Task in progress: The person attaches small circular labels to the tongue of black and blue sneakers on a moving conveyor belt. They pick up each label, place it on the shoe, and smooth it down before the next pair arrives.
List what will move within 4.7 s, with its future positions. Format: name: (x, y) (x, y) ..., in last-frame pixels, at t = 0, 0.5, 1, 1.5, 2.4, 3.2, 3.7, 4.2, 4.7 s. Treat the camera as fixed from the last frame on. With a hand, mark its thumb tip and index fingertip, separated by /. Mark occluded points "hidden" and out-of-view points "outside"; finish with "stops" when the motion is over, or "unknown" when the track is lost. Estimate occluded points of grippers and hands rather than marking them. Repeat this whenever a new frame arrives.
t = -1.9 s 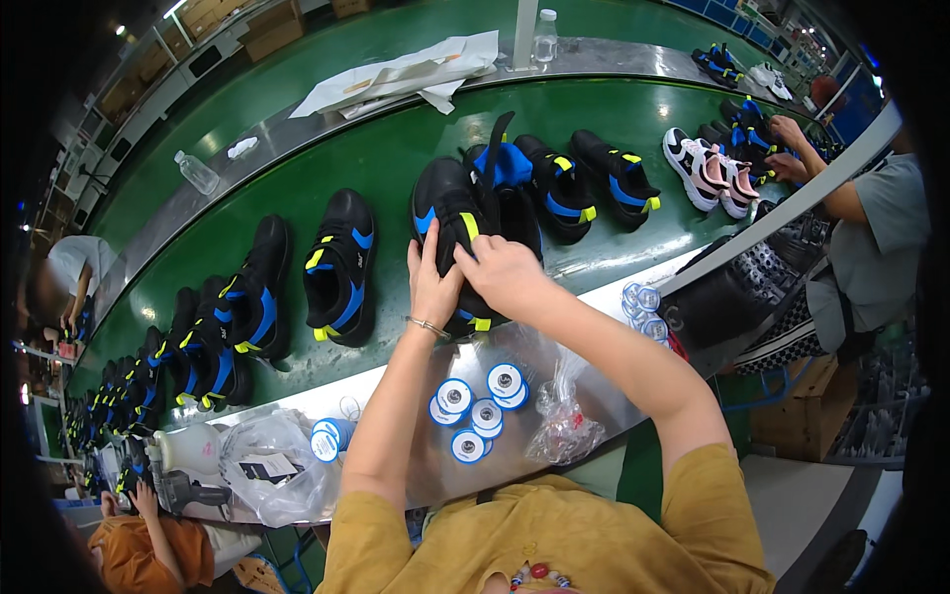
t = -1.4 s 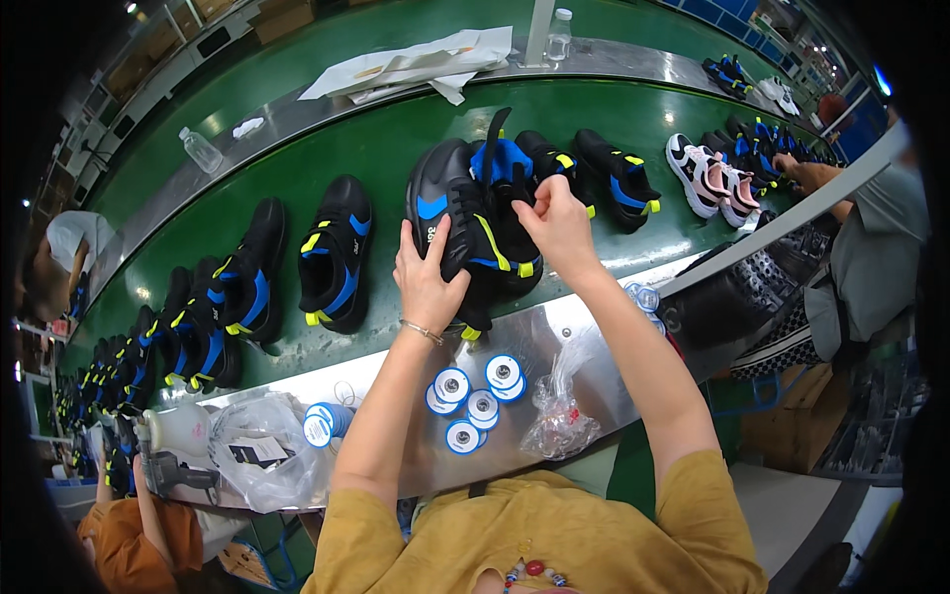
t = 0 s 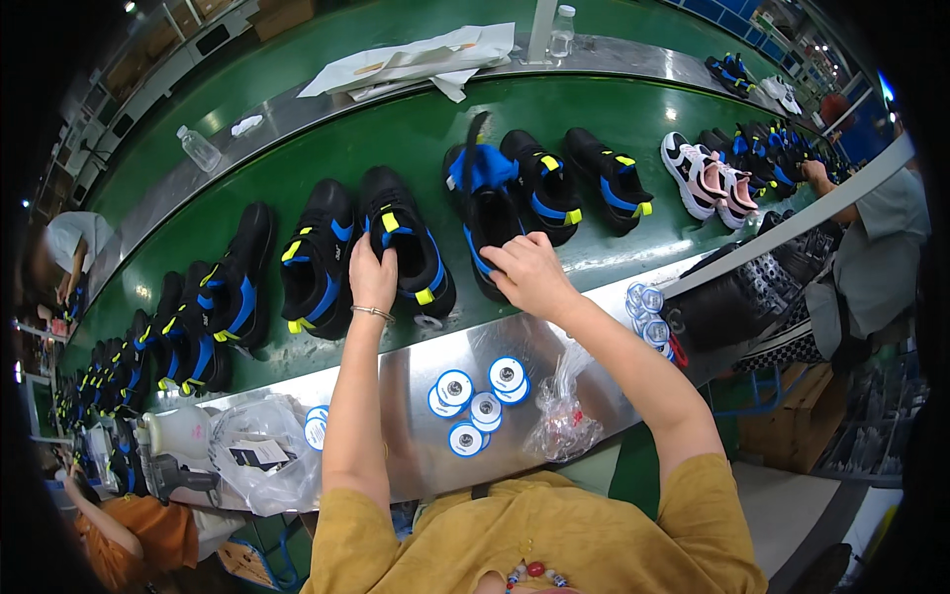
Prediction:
black and blue sneaker: (404, 241) (354, 270) stops
black and blue sneaker: (487, 217) (482, 230) (481, 231) (479, 234) (473, 238) (446, 233) (434, 238) (441, 263) (441, 263)
left hand: (388, 249)/(368, 230) (456, 216)/(446, 207) (457, 223)/(452, 204) (446, 210)/(447, 207) (462, 231)/(473, 212) (409, 278)/(416, 257) (399, 268)/(404, 245) (507, 342)/(513, 324) (585, 398)/(583, 364)
right hand: (491, 275)/(487, 255) (505, 209)/(507, 173) (510, 217)/(511, 195) (494, 221)/(476, 200) (514, 232)/(517, 231) (498, 244)/(479, 237) (470, 280)/(456, 268) (596, 338)/(605, 322) (591, 330)/(589, 319)

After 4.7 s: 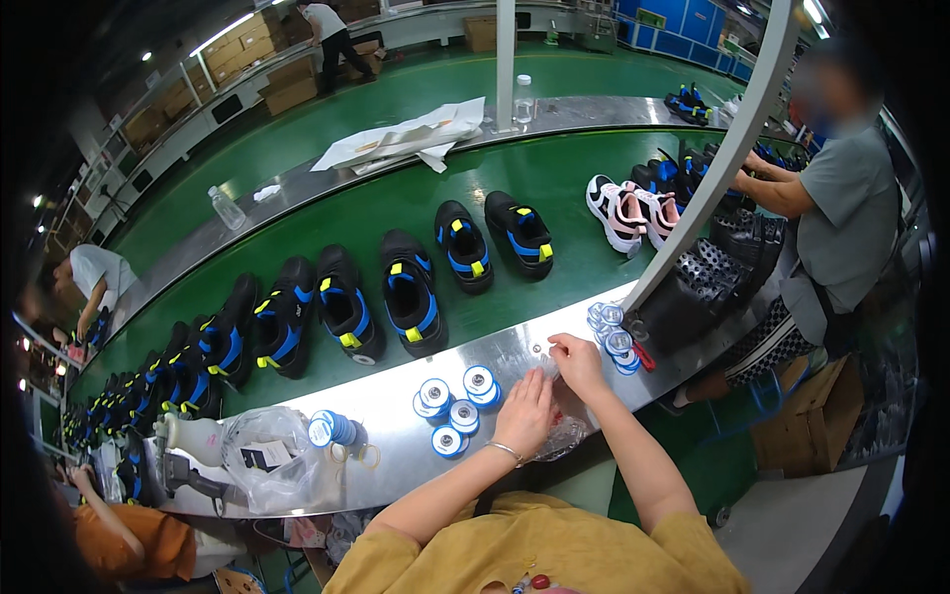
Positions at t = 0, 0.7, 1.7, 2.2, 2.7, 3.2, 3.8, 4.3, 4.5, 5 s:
black and blue sneaker: (463, 245) (463, 245) (463, 245) (463, 245) (463, 245) (463, 245) (463, 245) (451, 249) (462, 263) (462, 268)
round blue and white tag: hidden hidden hidden (500, 369) (504, 357) (503, 356) (499, 329) (509, 307) (508, 285) hidden
left hand: (553, 409)/(547, 378) (567, 415)/(559, 385) (499, 368)/(488, 348) (502, 370)/(489, 372) (501, 352)/(497, 358) (502, 346)/(501, 345) (485, 325)/(487, 334) (462, 284)/(461, 286) (478, 308)/(479, 307) (470, 313)/(471, 314)
right hand: (553, 349)/(551, 340) (617, 284)/(616, 278) (548, 339)/(536, 339) (551, 348)/(539, 349) (529, 350)/(532, 353) (514, 345)/(517, 347) (501, 333)/(502, 332) (507, 299)/(509, 302) (505, 297)/(506, 297) (486, 314)/(489, 314)

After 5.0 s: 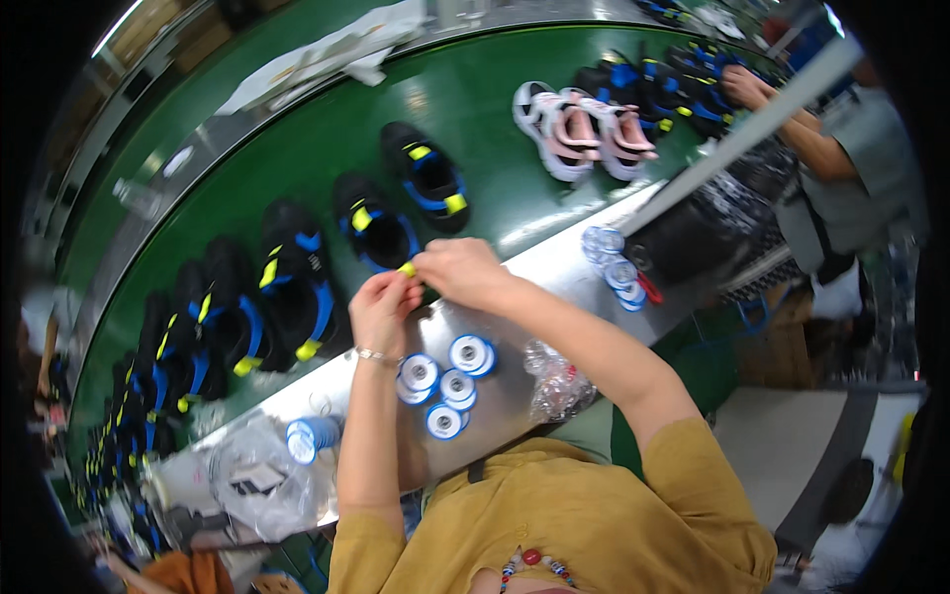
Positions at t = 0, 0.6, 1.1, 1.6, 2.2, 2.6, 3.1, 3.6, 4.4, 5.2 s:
black and blue sneaker: (377, 227) (374, 219) (366, 227) (366, 227) (366, 227) (366, 227) (372, 242) (457, 279) stops
round blue and white tag: hidden hidden hidden (417, 276) (421, 283) (424, 284) (423, 301) stops
left hand: (402, 274)/(404, 273) (404, 262)/(405, 266) (381, 273)/(386, 258) (394, 280)/(384, 251) (394, 284)/(378, 252) (389, 282)/(380, 253) (366, 291)/(365, 293) (557, 350)/(562, 323) (514, 329)/(510, 297) (456, 299)/(444, 289)
right hand: (422, 274)/(426, 271) (416, 250)/(419, 249) (395, 266)/(396, 262) (401, 266)/(399, 259) (399, 278)/(392, 266) (395, 278)/(389, 267) (537, 272)/(541, 263) (550, 281)/(554, 285) (629, 260)/(627, 253) (563, 274)/(560, 273)

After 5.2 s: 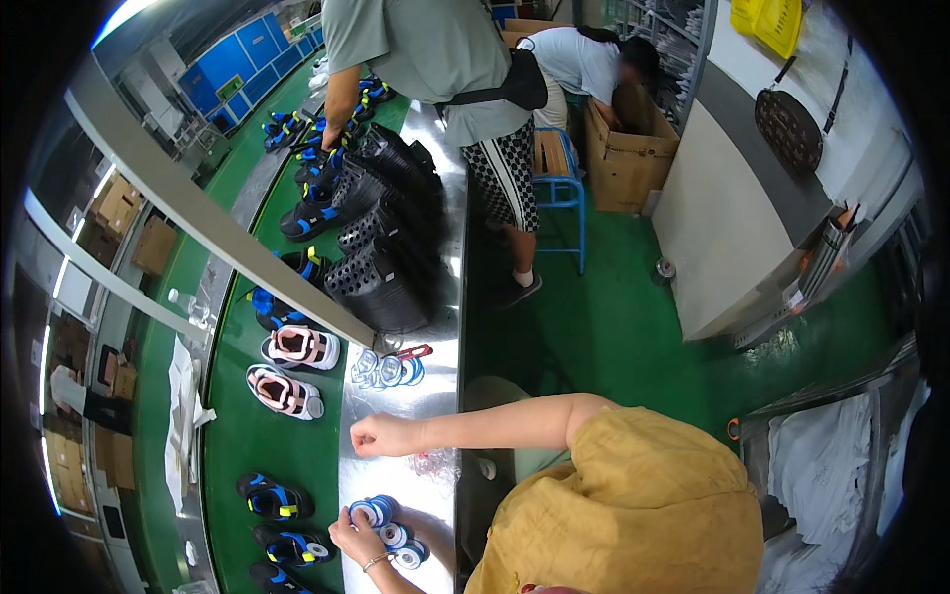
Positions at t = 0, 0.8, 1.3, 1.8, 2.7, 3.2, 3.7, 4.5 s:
round blue and white tag: (361, 515) (351, 517) (347, 495) hidden hidden hidden hidden (356, 478)
left hand: (355, 511)/(348, 511) (342, 511)/(341, 512) (331, 488)/(333, 485) (330, 479)/(331, 472) (328, 469)/(324, 460) (342, 465)/(333, 460) (352, 475)/(337, 469) (354, 479)/(346, 481)
right hand: (359, 454)/(362, 450) (358, 455)/(361, 452) (344, 486)/(350, 479) (343, 476)/(349, 468) (348, 476)/(352, 465) (353, 465)/(357, 457) (356, 466)/(366, 460) (365, 467)/(367, 464)

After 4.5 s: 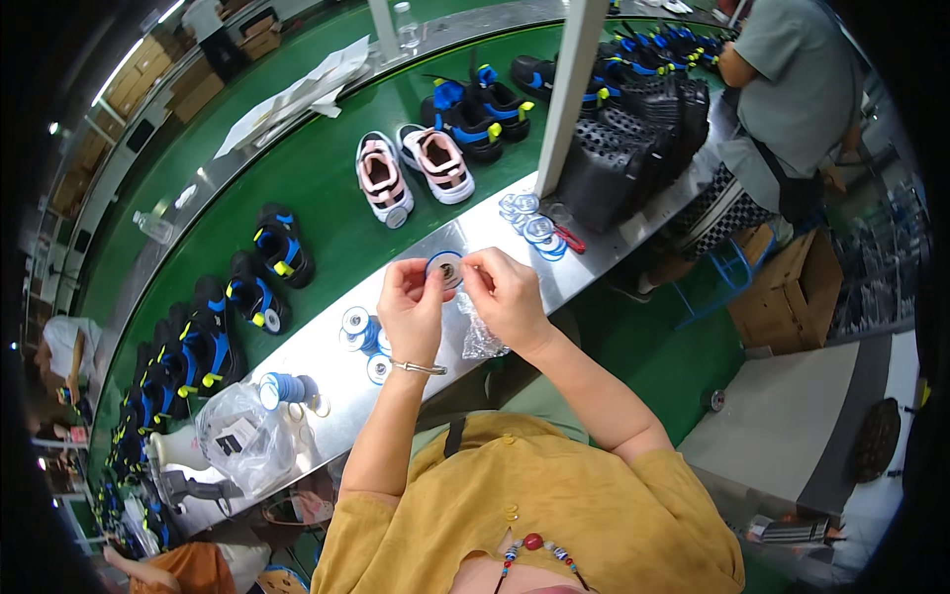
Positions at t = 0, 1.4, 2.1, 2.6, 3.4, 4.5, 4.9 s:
black and blue sneaker: (459, 125) (459, 125) (459, 125) (459, 125) (398, 140) (365, 184) (332, 181)
pair of pink and white sneakers: (411, 169) (411, 169) (411, 169) (411, 169) (297, 206) (248, 215) (248, 215)
round blue and white tag: (444, 270) hidden hidden hidden hidden (397, 250) (380, 243)
left hand: (438, 268)/(428, 263) (385, 294)/(393, 283) (414, 258)/(412, 271) (413, 258)/(413, 253) (321, 237)/(328, 218) (369, 236)/(372, 240) (357, 221)/(362, 219)
right hand: (466, 270)/(472, 270) (403, 291)/(414, 287) (434, 285)/(442, 288) (467, 300)/(462, 297) (421, 164)/(427, 166) (395, 236)/(395, 233) (371, 212)/(370, 210)

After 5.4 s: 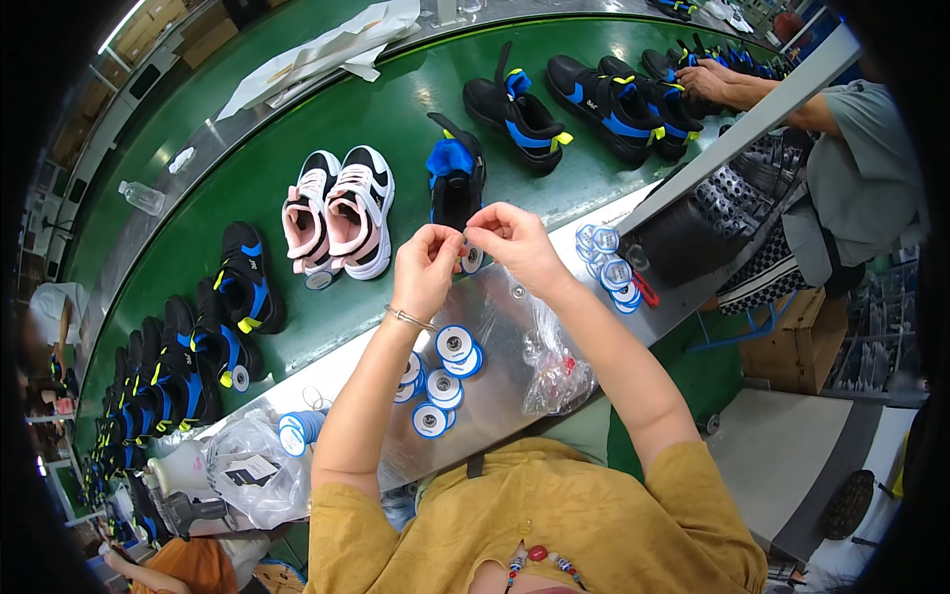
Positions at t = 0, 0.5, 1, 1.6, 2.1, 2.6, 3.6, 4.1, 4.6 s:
black and blue sneaker: (456, 187) (456, 187) (456, 187) (432, 209) (426, 217) (421, 221) (427, 208) (424, 212) (449, 218)
round blue and white tag: (471, 258) (457, 266) (448, 273) (434, 296) stops
left hand: (460, 236)/(461, 239) (439, 250)/(444, 234) (435, 259)/(438, 227) (405, 175)/(397, 147) (402, 200)/(428, 197) (404, 221)/(424, 208) (410, 228)/(400, 206) (412, 230)/(397, 203) (439, 251)/(432, 204)
right hand: (472, 229)/(471, 226) (452, 236)/(453, 237) (446, 251)/(448, 250) (443, 181)/(459, 186) (453, 180)/(459, 192) (438, 181)/(452, 190) (432, 235)/(423, 224) (443, 245)/(429, 225) (485, 196)/(484, 181)

